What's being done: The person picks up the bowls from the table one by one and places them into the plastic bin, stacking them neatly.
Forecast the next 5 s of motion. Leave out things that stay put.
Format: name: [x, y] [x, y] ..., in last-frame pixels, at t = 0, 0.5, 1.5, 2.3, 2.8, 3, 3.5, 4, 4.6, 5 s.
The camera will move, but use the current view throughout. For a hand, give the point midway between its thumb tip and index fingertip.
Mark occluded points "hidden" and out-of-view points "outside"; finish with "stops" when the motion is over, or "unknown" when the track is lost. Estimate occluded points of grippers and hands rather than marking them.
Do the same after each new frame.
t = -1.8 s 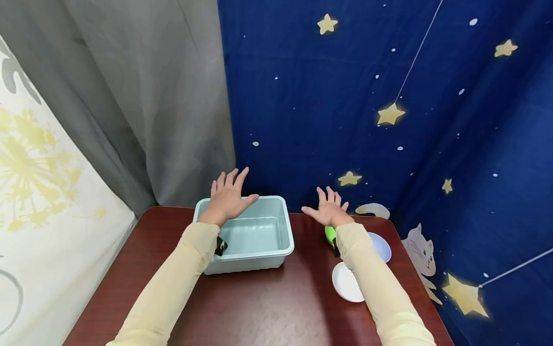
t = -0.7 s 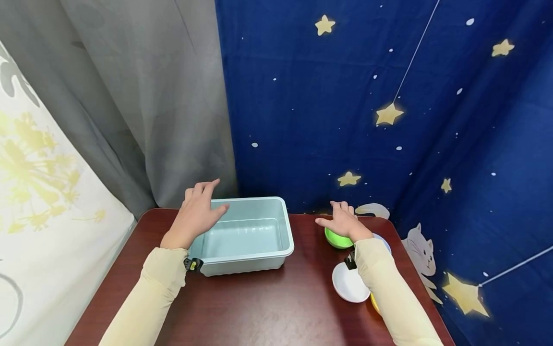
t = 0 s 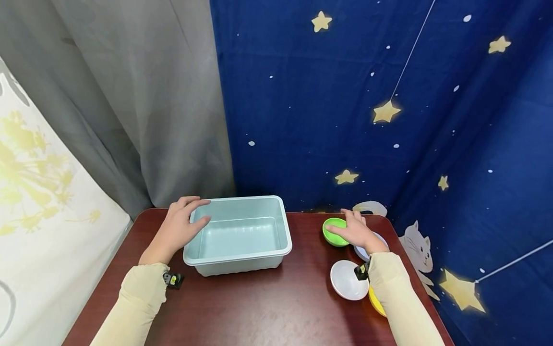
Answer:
white bowl: [349, 280] [349, 280] [349, 279] [345, 276] [343, 275] [341, 274] [339, 273] [337, 269] [335, 260] [334, 251]
left hand: [203, 211] [196, 222] [194, 225] [192, 223] [192, 223] [191, 223] [187, 220] [190, 220] [191, 220] [195, 220]
right hand: [330, 218] [338, 226] [340, 262] [337, 275] [335, 274] [333, 274] [332, 274] [330, 268] [327, 259] [326, 250]

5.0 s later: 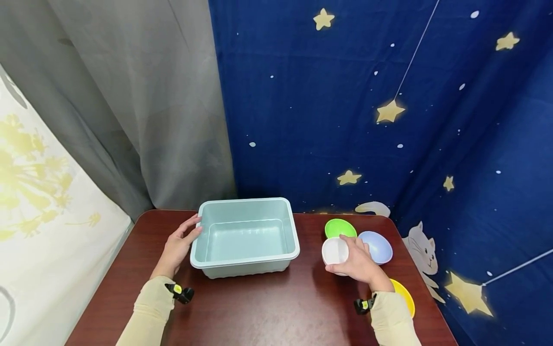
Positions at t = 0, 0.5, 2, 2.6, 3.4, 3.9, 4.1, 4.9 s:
light blue plastic bin: [245, 237] [246, 238] [245, 237] [257, 240] [259, 243] stops
white bowl: [337, 254] [333, 241] [299, 213] [288, 210] [268, 218] [261, 226] [259, 229] [256, 231]
left hand: [195, 222] [193, 222] [194, 223] [206, 224] [209, 227] stops
right hand: [329, 252] [326, 240] [290, 213] [278, 209] [259, 219] [253, 226] [251, 229] [247, 232]

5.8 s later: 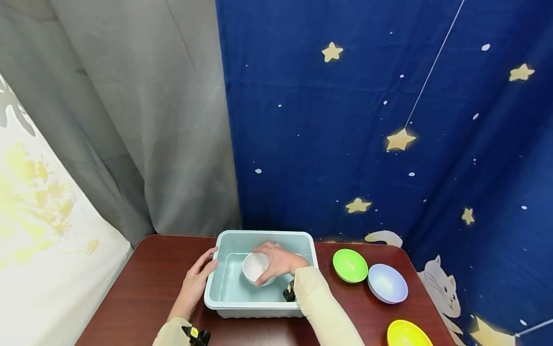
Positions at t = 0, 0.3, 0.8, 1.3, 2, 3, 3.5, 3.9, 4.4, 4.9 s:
right hand: [249, 270] [250, 273] [252, 275] [253, 277] [255, 275] [255, 266] [255, 257] [262, 246] [286, 232] [311, 236]

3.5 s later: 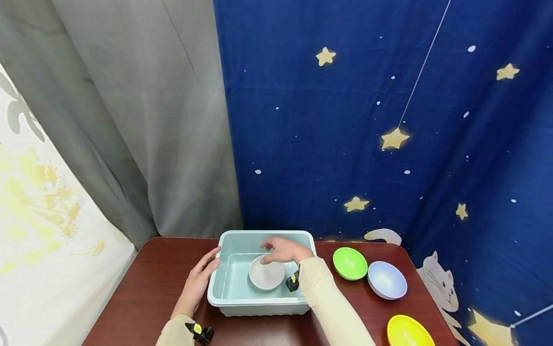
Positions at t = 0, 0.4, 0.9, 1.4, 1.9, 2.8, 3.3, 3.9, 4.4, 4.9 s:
right hand: [256, 256] [263, 244] [286, 230] [310, 234] [332, 246] [366, 273] [381, 292] [390, 304] [399, 317] [397, 330]

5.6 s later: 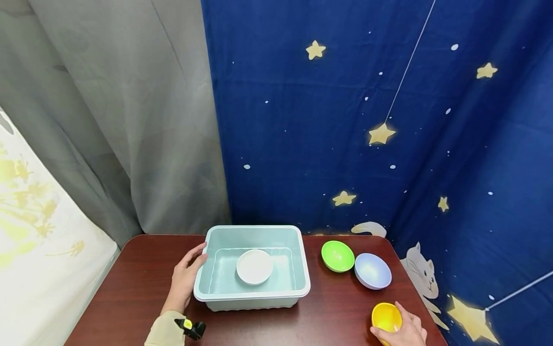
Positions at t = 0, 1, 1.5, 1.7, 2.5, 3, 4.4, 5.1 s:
yellow bowl: [389, 322] [389, 310] [384, 300] [381, 294] [364, 272] [354, 263] [312, 239] [295, 240]
right hand: [380, 319] [377, 302] [370, 290] [367, 286] [349, 262] [340, 251] [299, 232] [280, 234]

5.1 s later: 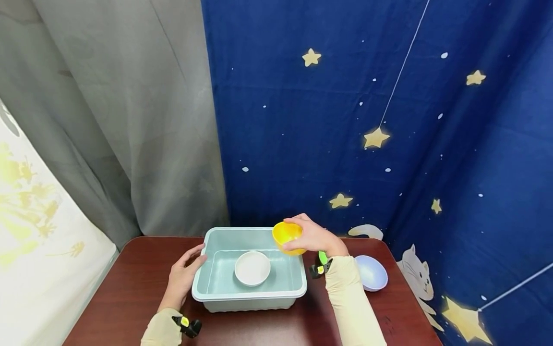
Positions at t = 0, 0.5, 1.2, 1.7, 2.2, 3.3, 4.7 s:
yellow bowl: [289, 237] [275, 240] [264, 243] [256, 247] [252, 250] [248, 257] [249, 264]
right hand: [278, 235] [265, 239] [253, 242] [245, 248] [241, 251] [238, 259] [238, 266]

